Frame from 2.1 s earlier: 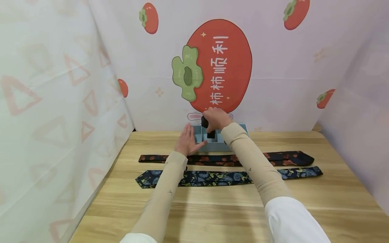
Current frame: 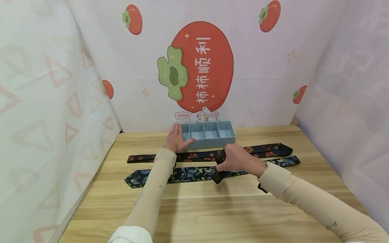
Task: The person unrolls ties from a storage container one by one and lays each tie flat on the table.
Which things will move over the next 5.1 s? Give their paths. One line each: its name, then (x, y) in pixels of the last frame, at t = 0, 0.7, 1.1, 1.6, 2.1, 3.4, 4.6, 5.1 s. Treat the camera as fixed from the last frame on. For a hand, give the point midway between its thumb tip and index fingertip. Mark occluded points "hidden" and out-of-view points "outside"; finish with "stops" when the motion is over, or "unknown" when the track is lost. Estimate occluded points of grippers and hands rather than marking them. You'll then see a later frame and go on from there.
dark maroon tie with blue flowers: (221, 164) (221, 185) (219, 187) (219, 188) (219, 188) (225, 185) (233, 187) (232, 190)
right hand: (223, 167) (223, 185) (221, 188) (220, 187) (221, 187) (228, 186) (241, 183) (231, 182)

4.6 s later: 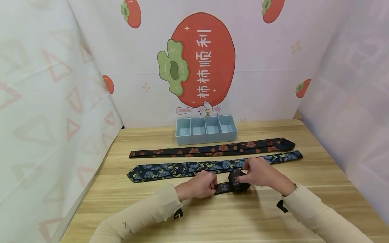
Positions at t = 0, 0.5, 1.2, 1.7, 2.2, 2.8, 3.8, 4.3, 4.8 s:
dark maroon tie with blue flowers: (235, 183) (233, 186) (238, 184) (236, 186) (240, 185) (243, 184) (245, 183) stops
right hand: (242, 179) (232, 178) (249, 176) (242, 175) (250, 176) (255, 173) (264, 173) (257, 174) (265, 174)

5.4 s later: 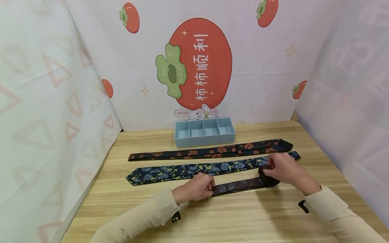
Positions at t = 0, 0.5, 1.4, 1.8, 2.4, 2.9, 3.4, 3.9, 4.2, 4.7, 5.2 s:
left hand: (214, 193) (213, 192) (206, 193) (206, 193) (205, 193) (206, 193) (204, 193) (200, 194) (198, 194) (198, 194) (193, 194)
right hand: (268, 171) (263, 174) (266, 174) (264, 177) (274, 177) (280, 175) (269, 177) (273, 178) (278, 178) (274, 176) (273, 179)

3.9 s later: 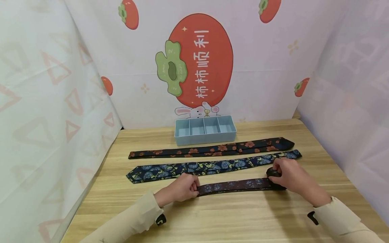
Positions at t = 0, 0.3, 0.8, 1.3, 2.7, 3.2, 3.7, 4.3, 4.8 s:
dark maroon tie with blue flowers: (243, 185) (245, 185) (244, 184) (240, 185) (235, 185) (233, 185) (230, 185) stops
left hand: (200, 192) (198, 193) (198, 193) (194, 192) (183, 193) (178, 194) (174, 195) (171, 195) (168, 196)

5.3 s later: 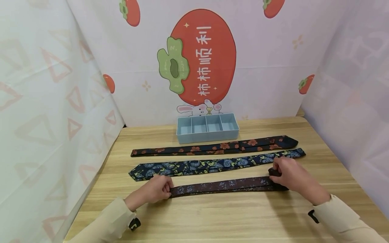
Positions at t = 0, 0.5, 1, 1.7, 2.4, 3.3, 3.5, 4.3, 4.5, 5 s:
left hand: (170, 194) (168, 194) (168, 194) (164, 195) (164, 195) (159, 196) (159, 197) (156, 196) (155, 196) (151, 197)
right hand: (274, 177) (284, 176) (277, 177) (286, 175) (280, 177) (285, 177) (281, 177) (279, 177) (281, 176) (289, 174)

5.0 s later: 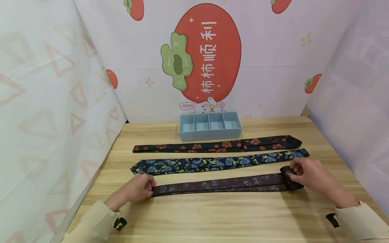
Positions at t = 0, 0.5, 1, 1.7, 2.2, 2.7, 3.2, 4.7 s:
left hand: (152, 193) (150, 193) (145, 193) (143, 193) (139, 192) (139, 192) (138, 192) (133, 191)
right hand: (291, 175) (285, 176) (293, 175) (289, 176) (298, 173) (291, 175) (304, 171) (304, 171)

